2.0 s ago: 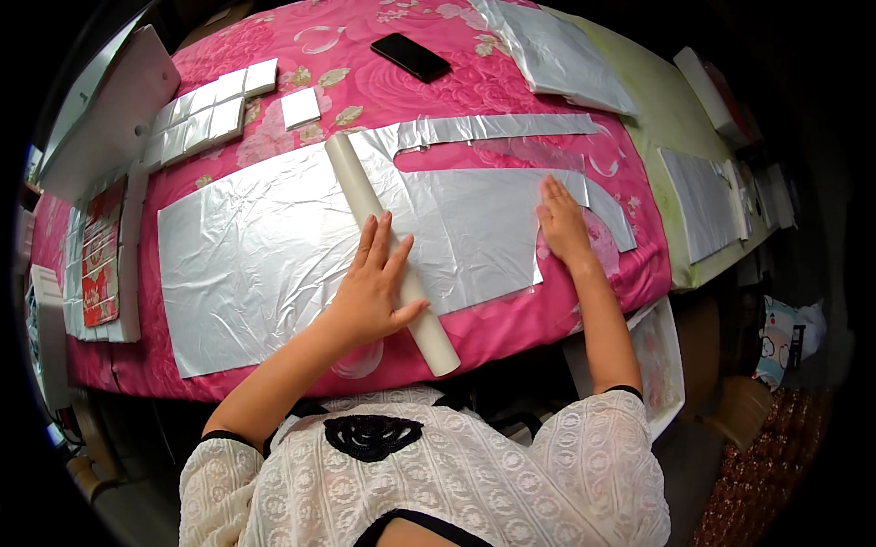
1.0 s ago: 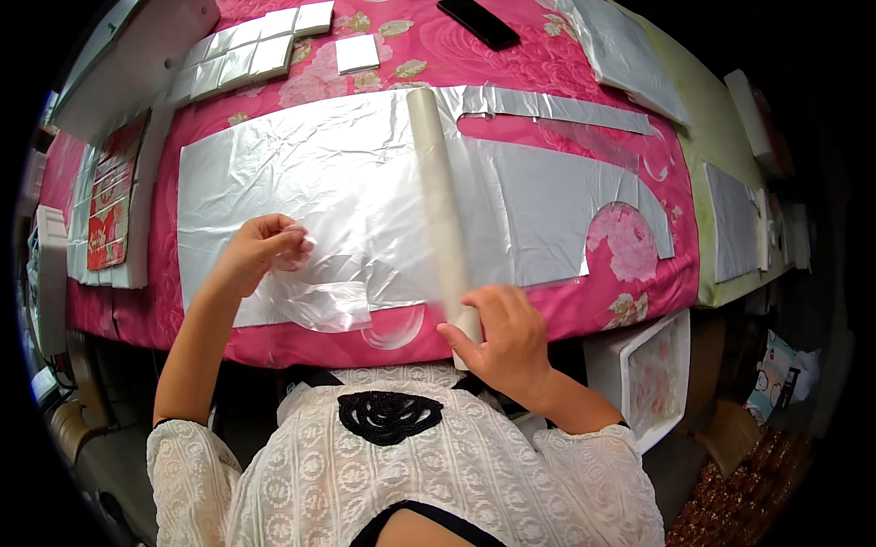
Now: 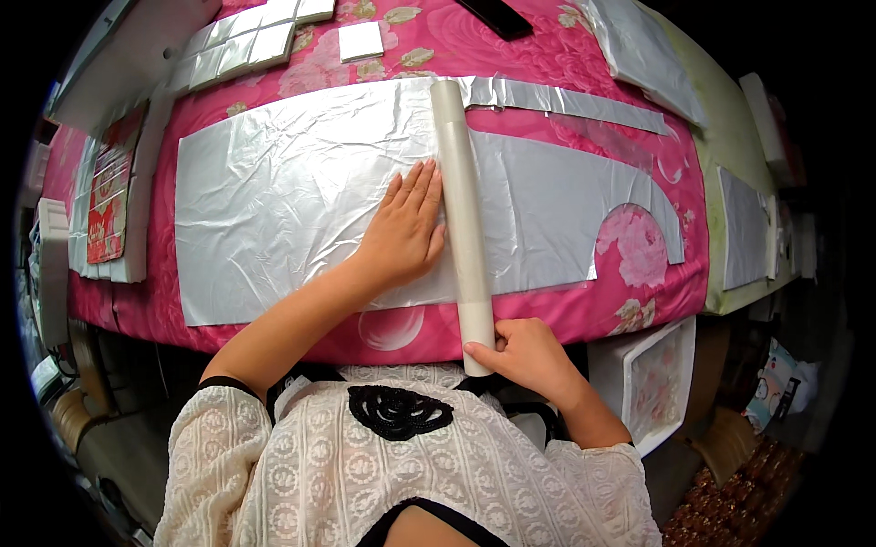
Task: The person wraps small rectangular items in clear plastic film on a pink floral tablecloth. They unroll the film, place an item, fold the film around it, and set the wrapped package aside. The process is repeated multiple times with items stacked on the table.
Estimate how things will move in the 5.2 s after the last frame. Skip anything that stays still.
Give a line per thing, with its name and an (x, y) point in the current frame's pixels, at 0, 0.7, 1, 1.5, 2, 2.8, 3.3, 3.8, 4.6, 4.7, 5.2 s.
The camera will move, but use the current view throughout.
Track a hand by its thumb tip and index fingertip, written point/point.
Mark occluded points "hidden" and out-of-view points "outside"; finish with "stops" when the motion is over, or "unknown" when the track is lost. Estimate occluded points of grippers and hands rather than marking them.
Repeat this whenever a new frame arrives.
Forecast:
cream plastic rolling tube: (464, 223) (459, 215) (459, 215) (459, 215) (459, 215) (460, 216) (327, 236) (215, 266) (232, 236) (244, 255) (313, 244)
thin translucent plastic apron: (335, 202) (347, 189) (338, 194) (337, 183) (324, 190) (305, 198) (339, 213) (227, 234) (258, 192) (274, 205) (333, 202)
left hand: (435, 228)/(436, 172) (429, 233)/(426, 176) (432, 234)/(431, 177) (435, 233)/(431, 176) (448, 233)/(442, 178) (396, 85)/(428, 100) (241, 201)/(267, 195) (231, 348)/(207, 320) (267, 370)/(294, 323) (246, 382)/(301, 342) (293, 319)/(318, 320)
right hand: (469, 344)/(495, 345) (545, 78)/(533, 74) (679, 113)/(671, 98) (504, 34)/(480, 2) (178, 294)/(166, 262) (477, 284)/(467, 236) (301, 368)/(281, 350) (223, 267)/(201, 237) (202, 179)/(225, 152) (223, 171)/(241, 144) (299, 192)/(322, 167)

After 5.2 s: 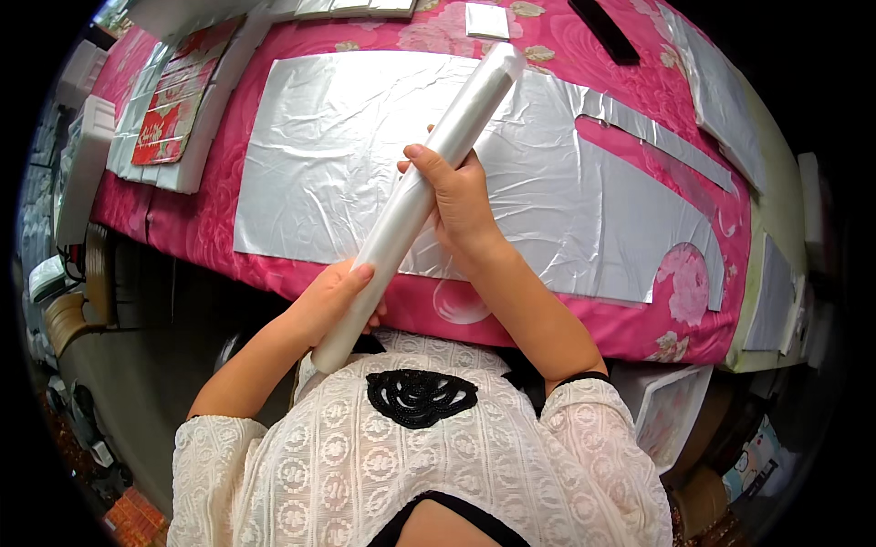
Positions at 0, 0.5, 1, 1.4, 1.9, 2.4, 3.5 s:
cream plastic rolling tube: (415, 198) (396, 263) (387, 288) (433, 256) (469, 199) (482, 155) (509, 91)
thin translucent plastic apron: (435, 164) (429, 227) (547, 173) (484, 196) (474, 184) (463, 206) (466, 219)
left hand: (372, 268)/(387, 276) (354, 333)/(362, 333) (304, 349)/(327, 354) (382, 282)/(388, 241) (442, 333)/(460, 261) (453, 345)/(468, 279) (422, 307)/(456, 268)
right hand: (418, 142)/(435, 127) (491, 134)/(493, 147) (616, 118)/(614, 122) (548, 110)/(548, 114) (518, 94)/(526, 85) (502, 178)/(494, 140) (477, 261)/(459, 238)

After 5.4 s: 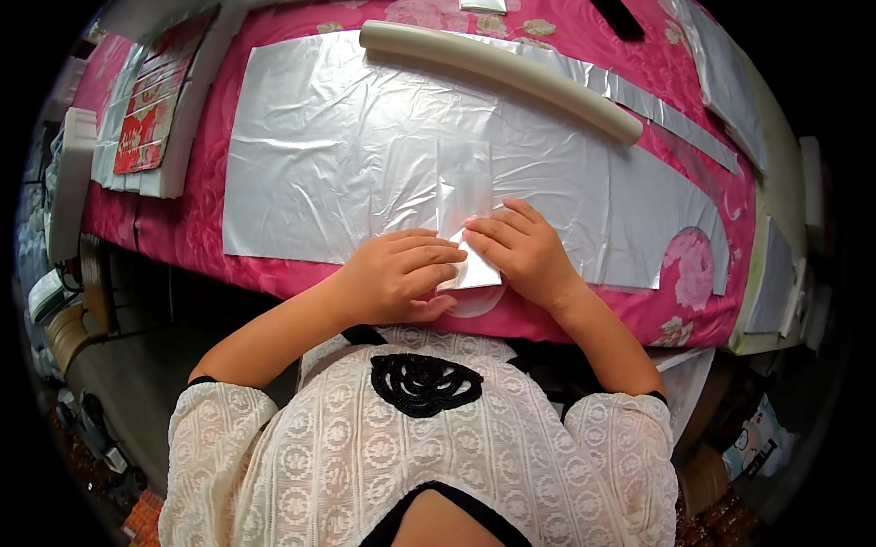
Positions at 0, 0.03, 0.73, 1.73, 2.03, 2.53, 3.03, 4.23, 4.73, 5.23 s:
cream plastic rolling tube: (508, 68) (508, 68) (508, 68) (508, 68) (508, 68) (508, 68) (508, 68) (548, 193) (564, 197) (551, 196)
thin translucent plastic apron: (465, 219) (464, 220) (464, 203) (467, 188) (458, 183) (469, 65) outside outside stops
thin translucent plastic apron: (418, 164) (418, 164) (418, 164) (418, 164) (418, 164) (418, 164) (418, 164) (482, 158) (542, 176) (431, 155)
left hand: (448, 295)/(457, 261) (444, 298)/(457, 259) (432, 236)/(441, 195) (491, 239)/(463, 147) (396, 267)/(403, 249) (340, 318)/(346, 308) (333, 290)/(325, 251) (561, 249)/(575, 180) (589, 245)/(588, 203) (312, 168)/(315, 170)
right hand: (488, 246)/(473, 231) (487, 248)/(471, 234) (488, 220)/(485, 215) (487, 218)/(505, 203) (434, 197)/(441, 143) (321, 328)/(308, 300) outside/(493, 1) (704, 226)/(709, 214) (618, 239)/(629, 234) (520, 324)/(552, 319)

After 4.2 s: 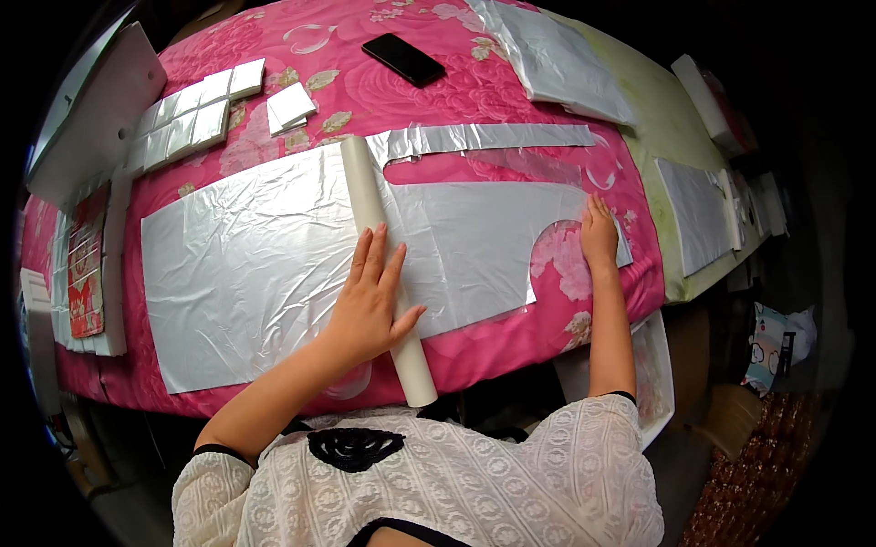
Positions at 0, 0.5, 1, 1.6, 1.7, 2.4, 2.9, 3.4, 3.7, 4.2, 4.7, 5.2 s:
cream plastic rolling tube: (383, 267) (385, 267) (389, 268) (401, 269) (401, 269) (392, 268) (392, 268) (392, 268) (392, 268) (389, 274) (219, 330) (175, 329)
thin translucent plastic apron: (342, 253) (353, 261) (294, 269) (278, 272) (278, 272) (280, 266) (284, 268) (270, 260) (256, 265) (265, 271) (222, 290) (178, 299)
left hand: (417, 309)/(401, 244) (420, 299)/(415, 260) (207, 311)/(211, 312) (344, 290)/(345, 241) (377, 290)/(369, 239) (379, 292)/(366, 241) unknown
right hand: (582, 209)/(585, 195) (458, 278)/(466, 269) (408, 386)/(442, 370) (422, 383)/(450, 375) (423, 387)/(450, 376) (421, 123)/(403, 131) (617, 109)/(601, 95) (173, 330)/(173, 278) (164, 375)/(144, 314) (403, 297)/(381, 250) (216, 353)/(197, 334) (159, 347)/(141, 318)

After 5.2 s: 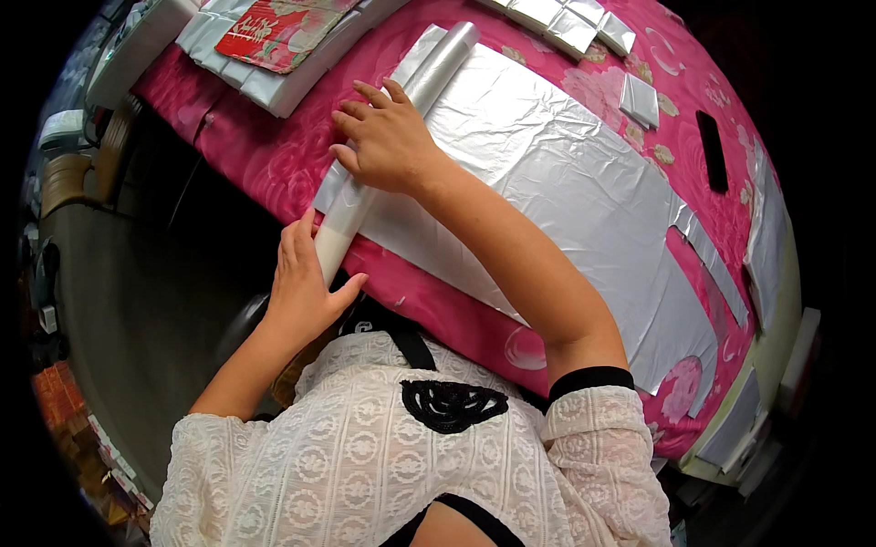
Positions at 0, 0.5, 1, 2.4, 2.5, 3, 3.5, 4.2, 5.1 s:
cream plastic rolling tube: (378, 149) (414, 180) (514, 219) (443, 303) (409, 323) (550, 281) (559, 255) (669, 260) (625, 174)
thin translucent plastic apron: (396, 123) (429, 143) (520, 179) (605, 237) (615, 240) (546, 233) (567, 227) (556, 240) (545, 265)
left hand: (352, 272)/(316, 208) (362, 312)/(402, 277) (452, 324)/(472, 298) (345, 352)/(357, 345) (333, 359)/(348, 346) (485, 280)/(524, 241) (487, 356)/(532, 305) (490, 368)/(533, 326) (477, 359)/(497, 348)
right hand: (341, 149)/(343, 103) (422, 94)/(419, 91) (529, 153)/(521, 140) (689, 220)/(685, 220) (698, 227)/(694, 225) (635, 178)/(631, 177) (640, 173)/(638, 164) (655, 281)/(672, 254) (576, 294)/(559, 262)

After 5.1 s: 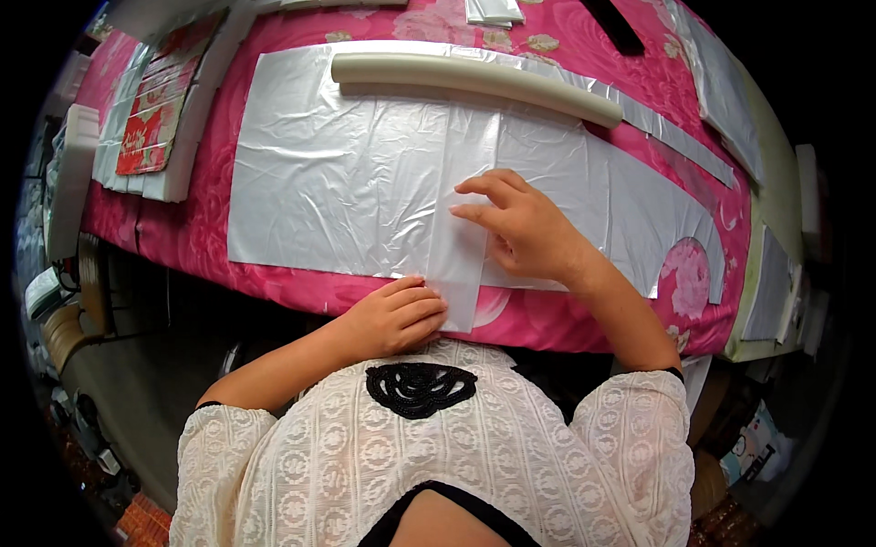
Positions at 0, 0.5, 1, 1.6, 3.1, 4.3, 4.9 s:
thin translucent plastic apron: (463, 212) (464, 217) (473, 161) (476, 174) (459, 194) hidden (504, 11)
left hand: (432, 333)/(443, 315) (432, 290)/(461, 238) (442, 209)/(443, 162) (458, 244)/(467, 193) (446, 215)/(433, 144) (349, 332)/(350, 330) (359, 303)/(355, 266)
right hand: (501, 228)/(461, 205) (481, 248)/(465, 229) (491, 201)/(490, 208) (491, 203)/(484, 162) (475, 193)/(489, 213) (324, 327)/(310, 297) (516, 12)/(527, 14)

